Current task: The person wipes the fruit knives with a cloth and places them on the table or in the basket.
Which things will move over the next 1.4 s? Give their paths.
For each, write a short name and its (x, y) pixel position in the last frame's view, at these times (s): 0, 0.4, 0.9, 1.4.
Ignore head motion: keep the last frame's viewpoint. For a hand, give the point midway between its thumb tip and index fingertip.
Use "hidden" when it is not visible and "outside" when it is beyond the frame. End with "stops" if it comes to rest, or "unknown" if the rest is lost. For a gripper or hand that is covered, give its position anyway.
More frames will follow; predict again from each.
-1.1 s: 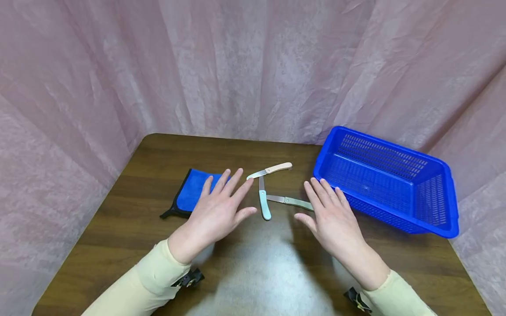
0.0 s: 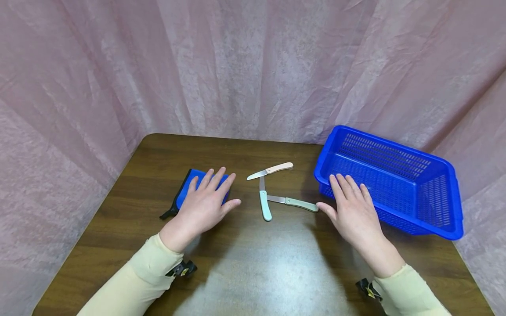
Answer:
left hand: (235, 188) (225, 189) (219, 193) (220, 195)

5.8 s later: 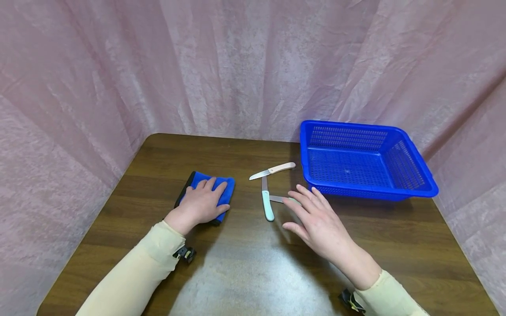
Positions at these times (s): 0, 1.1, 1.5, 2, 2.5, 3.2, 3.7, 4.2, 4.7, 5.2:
folded blue cloth: (207, 196) (206, 197) (205, 198) (205, 202) (216, 202) (246, 201) (249, 197) (244, 197) stops
fruit knife with pale green handle: (281, 199) (281, 199) (281, 199) (281, 199) (287, 194) (282, 198) (279, 200) (273, 198) (270, 198) (268, 179)
left hand: (226, 193) (225, 188) (224, 190) (223, 191) (231, 190) (262, 190) (261, 183) (257, 183) stops
right hand: (281, 211) (283, 213) (282, 210) (294, 205) (296, 204) (298, 213) (304, 220) (300, 216) (301, 214) (304, 201)

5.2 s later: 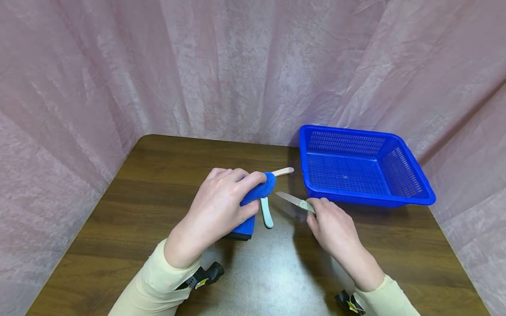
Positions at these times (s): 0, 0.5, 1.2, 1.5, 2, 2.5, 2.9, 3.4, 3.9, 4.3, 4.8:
folded blue cloth: (246, 205) (247, 200) (244, 193) (246, 193) (255, 200) (255, 203) (253, 200) (251, 198) (248, 196) stops
fruit knife with pale green handle: (301, 204) (294, 188) (291, 181) stops
left hand: (256, 189) (257, 183) (251, 175) (254, 175) (265, 183) (267, 186) (263, 183) (260, 180) (257, 177) stops
right hand: (305, 208) (293, 192) (290, 186) stops

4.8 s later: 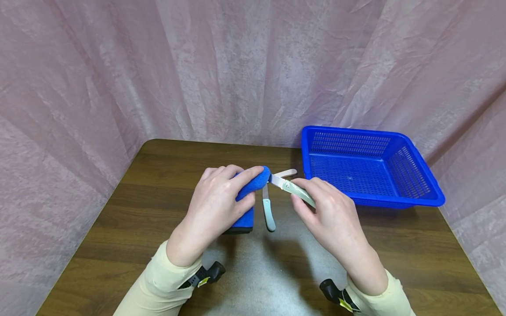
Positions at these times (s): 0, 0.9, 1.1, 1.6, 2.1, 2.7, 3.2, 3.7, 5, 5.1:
folded blue cloth: (244, 197) (239, 194) (237, 193) (236, 192) (247, 198) (242, 196) (243, 196) (238, 193) (255, 205) (255, 205)
left hand: (253, 179) (247, 175) (246, 174) (244, 173) (254, 179) (251, 177) (251, 177) (246, 174) (266, 188) (265, 187)

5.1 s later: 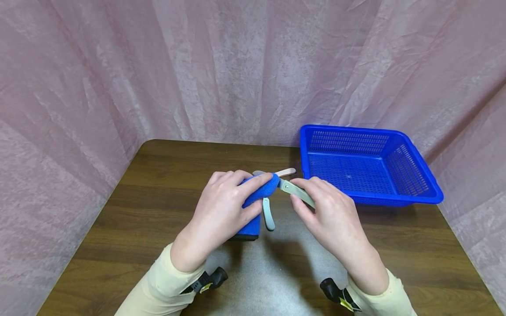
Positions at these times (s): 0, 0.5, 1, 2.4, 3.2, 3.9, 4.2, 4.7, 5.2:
folded blue cloth: (253, 205) (248, 200) (247, 199) (239, 194) (235, 191) (232, 188) (235, 191) (235, 190) (250, 203)
left hand: (263, 187) (258, 181) (256, 181) (247, 175) (244, 172) (239, 169) (243, 171) (243, 172) (259, 183)

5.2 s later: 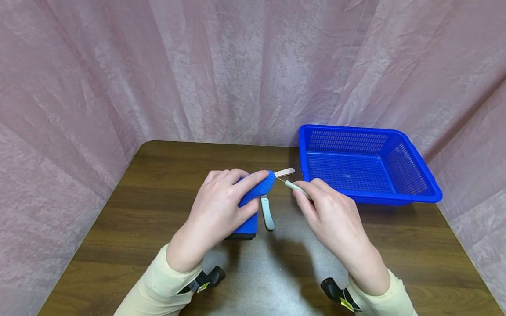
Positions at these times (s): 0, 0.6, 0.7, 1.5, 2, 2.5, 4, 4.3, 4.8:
folded blue cloth: (249, 203) (255, 207) (254, 207) (248, 201) (244, 198) (241, 197) (234, 192) (232, 189) (240, 194)
left hand: (258, 184) (266, 189) (265, 188) (258, 182) (253, 179) (250, 177) (241, 171) (240, 170) (248, 174)

